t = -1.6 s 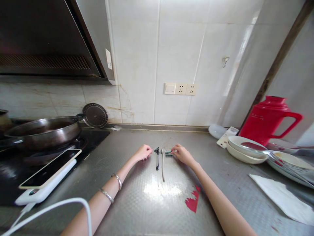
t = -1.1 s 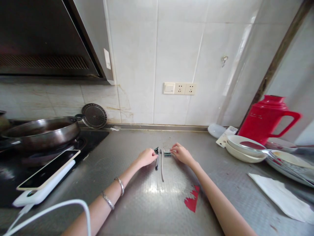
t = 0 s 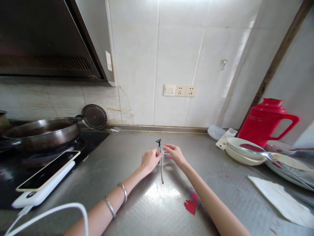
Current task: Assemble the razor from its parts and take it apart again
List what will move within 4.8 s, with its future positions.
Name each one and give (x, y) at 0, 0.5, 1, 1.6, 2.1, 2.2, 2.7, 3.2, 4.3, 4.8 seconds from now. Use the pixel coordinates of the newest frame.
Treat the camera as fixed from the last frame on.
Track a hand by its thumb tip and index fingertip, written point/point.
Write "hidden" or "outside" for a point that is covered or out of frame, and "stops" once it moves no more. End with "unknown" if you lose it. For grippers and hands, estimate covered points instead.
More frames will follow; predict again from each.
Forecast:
black and silver razor: (159, 151) (163, 148) (207, 153) (207, 158) (210, 160) stops
white toothbrush: (162, 167) (162, 167) (162, 167) (163, 165) (168, 159) (171, 159) (179, 165) (219, 161) (215, 162) (217, 163)
clear case of razor cartridges: (167, 155) (167, 155) (167, 155) (167, 155) (167, 155) (167, 155) (167, 155) (167, 155) (167, 154) (181, 159)
left hand: (160, 153)/(157, 157) (164, 154)/(161, 158) (166, 165)/(159, 167) (162, 164)/(160, 168) (168, 158)/(166, 162) (171, 159)/(169, 162) (179, 166)/(176, 166) (172, 157)/(170, 155) (166, 157)/(166, 147) (180, 165)/(180, 149)
right hand: (163, 147)/(163, 146) (163, 149)/(163, 146) (206, 151)/(204, 152) (208, 158)/(206, 159) (191, 147)/(189, 145) (184, 148)/(183, 146) (177, 156)/(177, 154) (213, 153)/(211, 153) (211, 156)/(212, 159) (199, 161)/(193, 152)

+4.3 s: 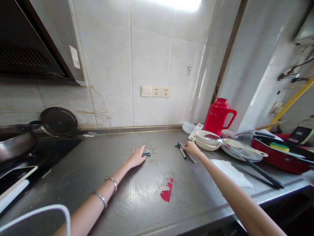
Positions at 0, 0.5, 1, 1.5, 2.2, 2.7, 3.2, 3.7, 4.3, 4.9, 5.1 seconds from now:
clear case of razor cartridges: (147, 153) (158, 156) (165, 159) (192, 148) stops
left hand: (146, 156)/(146, 146) (157, 161)/(157, 147) (162, 165)/(162, 150) (135, 154)/(136, 149) (132, 153)/(133, 150) (122, 155)/(124, 152) (108, 159)/(108, 156) stops
right hand: (185, 148)/(186, 151) (174, 154)/(169, 147) (170, 166)/(163, 154) (195, 153)/(189, 146) (195, 153)/(188, 145) (189, 145)/(184, 140) (170, 151)/(167, 147) (164, 155)/(163, 152) stops

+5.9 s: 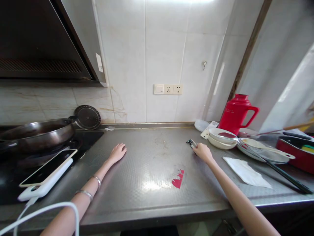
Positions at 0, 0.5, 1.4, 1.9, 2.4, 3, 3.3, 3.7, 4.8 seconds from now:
black and silver razor: (192, 147) (193, 147) (163, 141) (146, 147) stops
white toothbrush: (195, 145) (195, 145) (195, 145) (195, 145) (195, 145) (195, 145) (195, 145) (196, 147) (153, 150)
left hand: (126, 148)/(126, 146) (129, 136)/(133, 138) (164, 140)/(163, 146) (147, 147)/(145, 151) (146, 149)/(145, 150) (147, 150)/(143, 154) stops
right hand: (195, 149)/(196, 151) (196, 151)/(196, 151) (165, 146)/(165, 147) (170, 145)/(172, 150) (180, 146)/(183, 153) (199, 148)/(202, 151) (198, 146)/(203, 152) (197, 149)/(201, 153) (153, 150)/(155, 152)

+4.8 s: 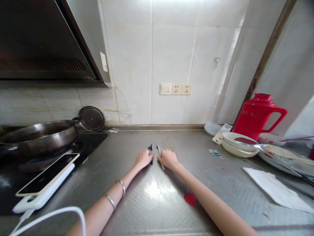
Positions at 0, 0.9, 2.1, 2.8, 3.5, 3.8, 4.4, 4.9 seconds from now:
clear case of razor cartridges: (215, 153) (216, 151) (206, 148) (167, 151) stops
left hand: (153, 154)/(150, 159) (151, 148)/(148, 155) (152, 149)/(149, 156) (150, 149)/(148, 157) (149, 150)/(148, 157) (137, 144)/(136, 145) (130, 147)/(127, 147) (129, 148)/(127, 147)
right hand: (160, 155)/(162, 157) (215, 154)/(215, 147) (204, 152)/(205, 144) (165, 155)/(166, 146) (164, 156)/(165, 145) (175, 150)/(175, 142) (187, 152)/(186, 149) (187, 151)/(186, 149)

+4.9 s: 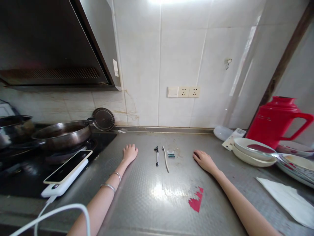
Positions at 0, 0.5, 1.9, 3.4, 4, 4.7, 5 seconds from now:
black and silver razor: (157, 156) (157, 156) (151, 150) (151, 151) (159, 155) stops
left hand: (136, 148)/(134, 147) (141, 146)/(139, 147) (153, 145)/(155, 149) (154, 143)/(155, 149) (162, 149)/(162, 150) stops
right hand: (194, 155)/(193, 153) (194, 155)/(193, 153) (194, 155)/(193, 154) (194, 155)/(193, 154) (194, 155)/(193, 150) (182, 153)/(180, 148) (163, 158)/(168, 160)

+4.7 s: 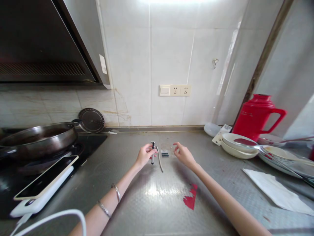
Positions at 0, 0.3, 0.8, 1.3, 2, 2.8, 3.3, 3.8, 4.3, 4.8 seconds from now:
white toothbrush: (159, 159) (160, 159) (169, 145) (171, 143) (170, 145) (169, 145) (166, 147) (169, 146) (173, 145) (171, 145)
right hand: (175, 151)/(173, 146) (157, 158)/(162, 160) (170, 147)/(170, 149) (174, 145)/(170, 143) (173, 146)/(170, 144) (173, 147)/(169, 144) (171, 148)/(167, 145) (173, 147)/(170, 145) stops

